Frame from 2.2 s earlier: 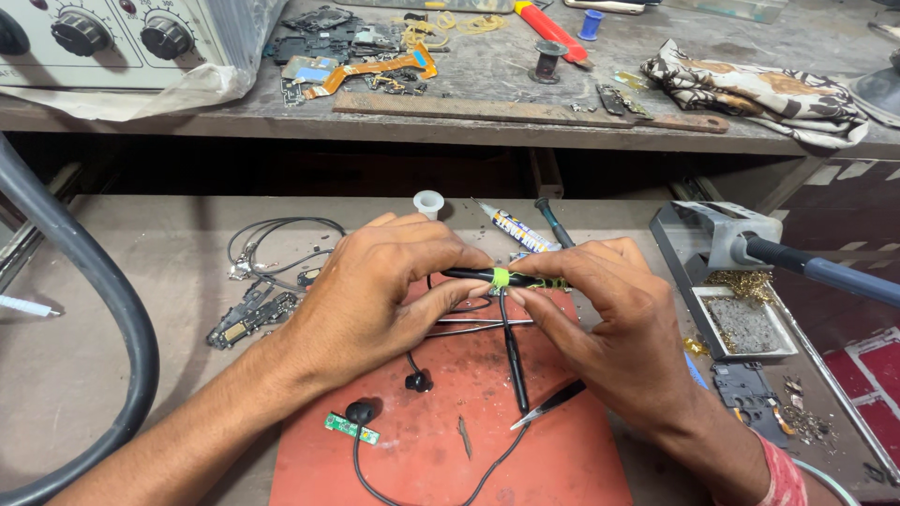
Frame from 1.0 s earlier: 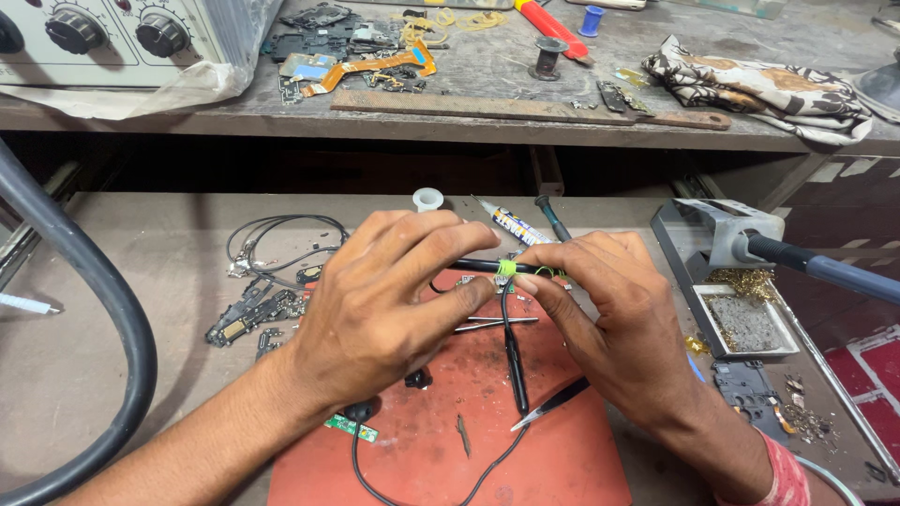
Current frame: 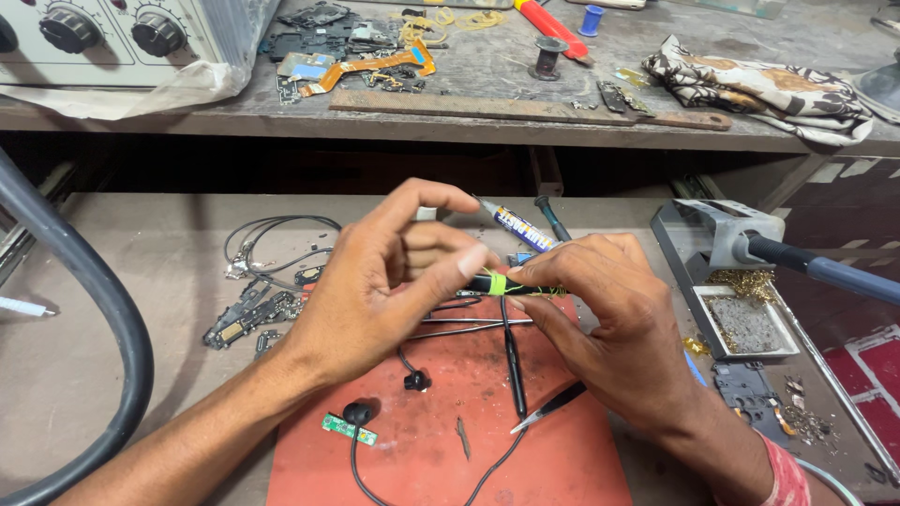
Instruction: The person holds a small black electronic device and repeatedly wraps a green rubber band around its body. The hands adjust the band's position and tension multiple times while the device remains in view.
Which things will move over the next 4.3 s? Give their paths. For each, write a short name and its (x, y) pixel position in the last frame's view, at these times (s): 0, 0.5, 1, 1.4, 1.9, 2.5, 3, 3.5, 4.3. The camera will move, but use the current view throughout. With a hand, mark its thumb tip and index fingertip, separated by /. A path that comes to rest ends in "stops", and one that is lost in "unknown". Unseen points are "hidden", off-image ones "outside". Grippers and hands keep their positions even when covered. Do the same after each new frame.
black neckband earphones: (481, 284) (512, 288) (486, 267) (519, 279) (477, 287) (472, 291) (482, 277) (480, 276) (473, 292)
left hand: (472, 255)/(475, 213) (480, 284)/(479, 221) (458, 344)/(471, 321) (512, 357)/(485, 264) (467, 256)/(482, 246) (462, 264)/(468, 212) (451, 373)/(490, 357) (485, 294)/(454, 170) (454, 258)/(467, 188)
right hand: (514, 306)/(518, 280) (513, 310)/(523, 283) (525, 293)/(532, 268) (521, 298)/(529, 271) (517, 312)/(522, 285) (512, 315)/(513, 288) (523, 298)/(530, 274) (517, 300)/(524, 271) (515, 315)/(519, 287)

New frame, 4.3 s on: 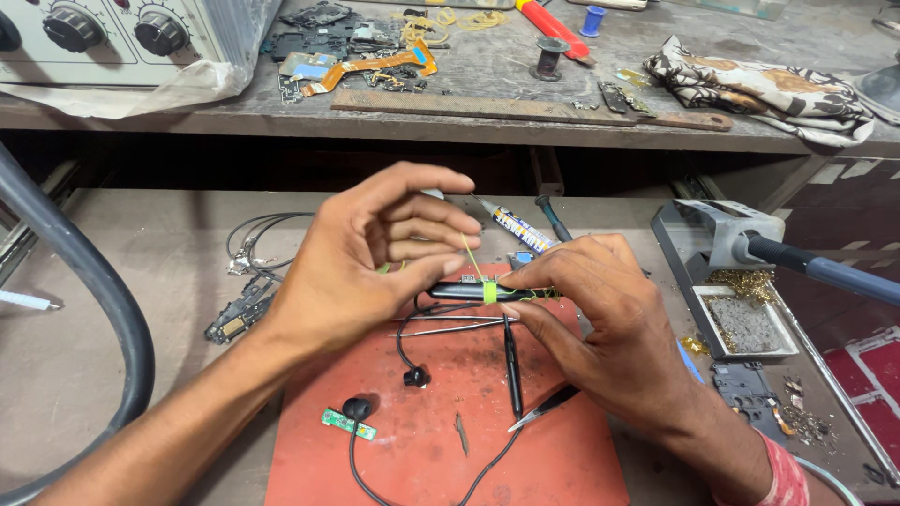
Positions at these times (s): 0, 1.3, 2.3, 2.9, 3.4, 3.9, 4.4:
black neckband earphones: (470, 291) (525, 286) (468, 306) (474, 294) (461, 276) (463, 284) (497, 281)
long green band: (489, 291) (515, 283) (491, 309) (497, 297) (485, 282) (487, 291) (485, 280)
left hand: (451, 257)/(463, 187) (500, 318)/(513, 305) (373, 202)/(353, 229) (437, 235)/(434, 229) (469, 297)/(475, 270) (481, 305)/(490, 278) (477, 283)/(496, 258)
right hand: (511, 314)/(515, 285) (522, 302)/(506, 269) (507, 328)/(492, 295) (506, 319)/(502, 285) (500, 316)/(512, 272) (520, 299)/(521, 284) (513, 311)/(513, 293)

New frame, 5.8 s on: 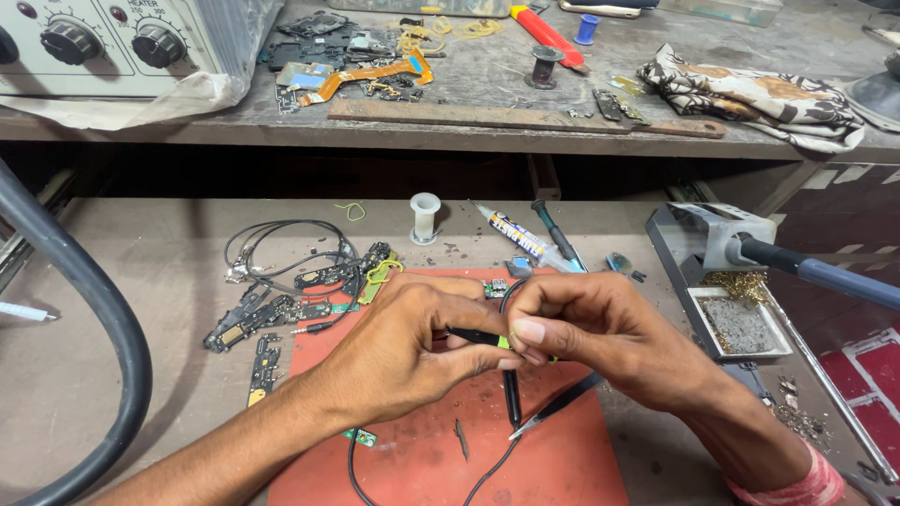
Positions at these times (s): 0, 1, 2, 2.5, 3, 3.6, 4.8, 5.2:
black neckband earphones: (481, 337) (448, 277) (432, 269) (447, 280) (456, 312) (444, 296) (426, 277) (448, 302)
long green band: (503, 342) (473, 280) (508, 286) (503, 303) (531, 317) (514, 305) (496, 278) (521, 292)
left hand: (512, 367)/(528, 345) (483, 301)/(489, 280) (477, 276)/(483, 276) (487, 292)/(491, 292) (491, 331)/(496, 314) (488, 307)/(479, 307) (467, 277)/(471, 279) (485, 316)/(486, 315)
right hand: (525, 329)/(527, 351) (605, 256)/(587, 227) (545, 287)/(541, 247) (533, 299)/(532, 282) (581, 240)/(581, 229) (618, 235)/(629, 206) (546, 285)/(544, 273) (573, 263)/(532, 209)

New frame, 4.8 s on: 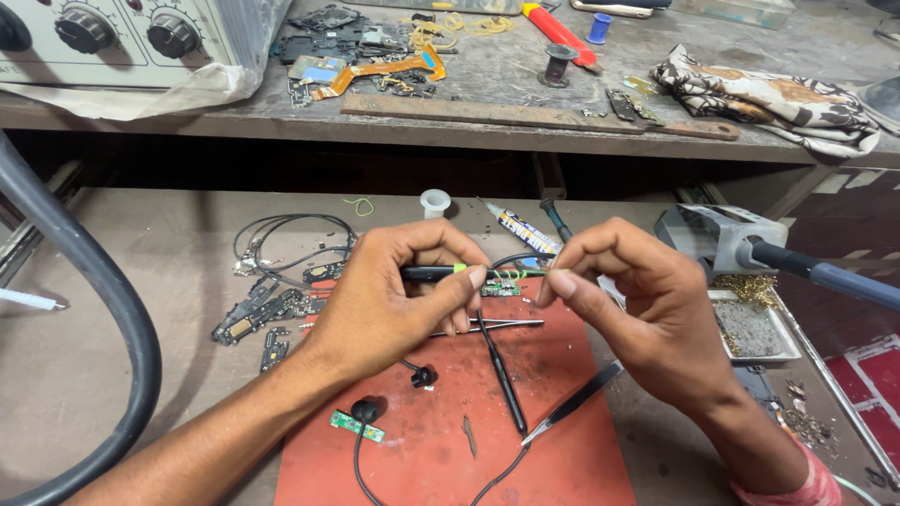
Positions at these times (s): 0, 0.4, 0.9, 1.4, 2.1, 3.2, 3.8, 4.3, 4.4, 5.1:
black neckband earphones: (439, 273) (461, 298) (427, 269) (422, 266) (464, 296) (488, 256) (457, 295) (435, 273) (485, 256) (479, 247)
long green band: (509, 275) (535, 290) (518, 264) (519, 260) (549, 289) (520, 249) (543, 274) (517, 274) (513, 269) (509, 256)
left hand: (480, 274)/(484, 276) (498, 313)/(499, 312) (474, 256)/(492, 254) (468, 249)/(493, 240) (503, 312)/(512, 309) (465, 250)/(494, 243) (503, 300)/(519, 296) (477, 260)/(499, 244) (472, 254)/(495, 237) (466, 251)/(488, 235)
right hand: (560, 283)/(557, 271) (591, 262)/(549, 207) (533, 303)/(553, 288) (543, 297)/(534, 279) (624, 264)/(575, 209) (545, 321)/(525, 291) (591, 255)/(564, 198) (547, 306)/(540, 298) (539, 318)/(525, 295) (526, 361)/(511, 338)

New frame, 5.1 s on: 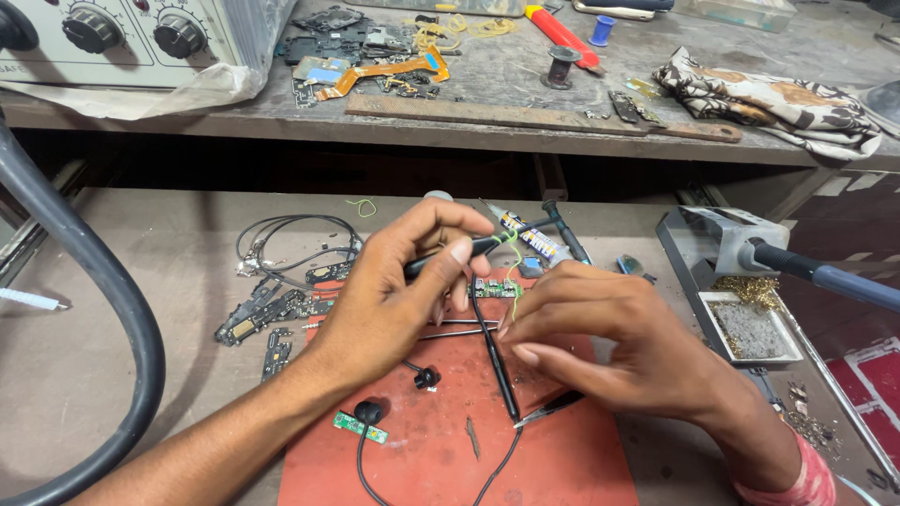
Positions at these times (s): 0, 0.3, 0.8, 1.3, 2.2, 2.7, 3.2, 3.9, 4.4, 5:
black neckband earphones: (481, 246) (458, 291) (456, 286) (432, 261) (449, 279) (442, 259) (436, 263) (466, 294) (458, 287) (446, 268)
long green band: (510, 256) (532, 267) (519, 302) (509, 252) (519, 261) (509, 255) (513, 262) (494, 294) stops
left hand: (468, 251)/(490, 235) (495, 301)/(505, 294) (496, 288)/(503, 263) (469, 247)/(485, 230) (491, 279)/(496, 254) (477, 256)/(499, 222) (474, 261)/(492, 239) (493, 310)/(506, 278) (487, 300)/(504, 266) (479, 271)/(479, 250)
right hand: (528, 360)/(513, 337) (558, 332)/(564, 207) (564, 300)/(532, 272) (520, 361)/(503, 313) (571, 292)/(546, 230) (540, 315)/(521, 279) (535, 380)/(502, 304) (534, 351)/(531, 290) (519, 350)/(528, 273) (524, 360)/(508, 315)

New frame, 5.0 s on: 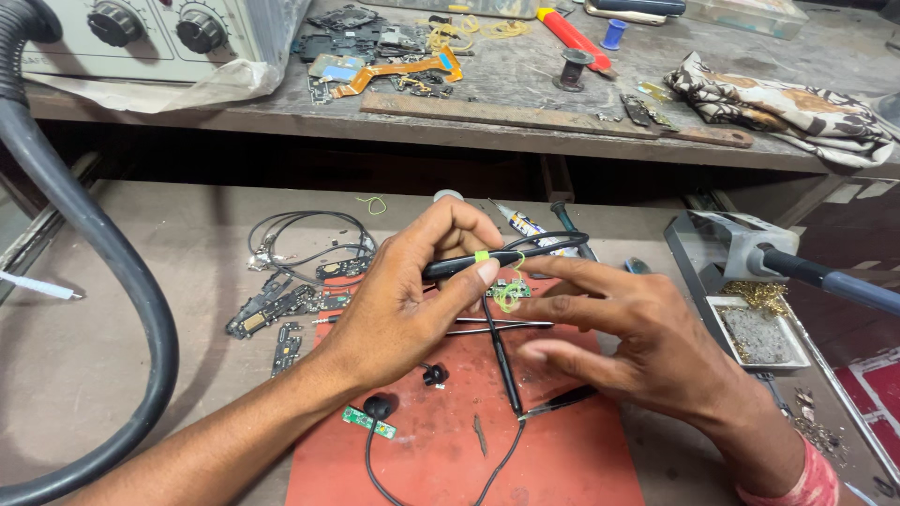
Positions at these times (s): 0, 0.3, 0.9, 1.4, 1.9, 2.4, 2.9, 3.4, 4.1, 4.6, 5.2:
black neckband earphones: (458, 264) (457, 262) (492, 297) (493, 278) (544, 269) (551, 269) (532, 277) (486, 302) (495, 287) (534, 282) (567, 289)
long green band: (509, 287) (500, 287) (519, 296) (516, 284) (527, 266) (531, 260) (509, 290) (480, 272) (519, 290) (516, 284) (517, 331)
left hand: (491, 268)/(492, 247) (487, 265)/(489, 251) (517, 311)/(510, 279) (511, 306)/(517, 288) (483, 287)/(513, 245) (508, 321)/(504, 320) (491, 281)/(479, 264) (452, 219)/(448, 220) (442, 298)/(498, 281) (474, 300)/(487, 268) (511, 335)/(509, 327)
right hand: (533, 358)/(518, 313) (535, 387)/(506, 301) (529, 360)/(536, 221) (544, 307)/(542, 277) (556, 285)/(551, 258) (555, 288)/(552, 263) (546, 299)/(548, 272) (537, 322)/(535, 295) (546, 311)/(546, 286) (543, 303)/(546, 277) (544, 303)/(547, 280)

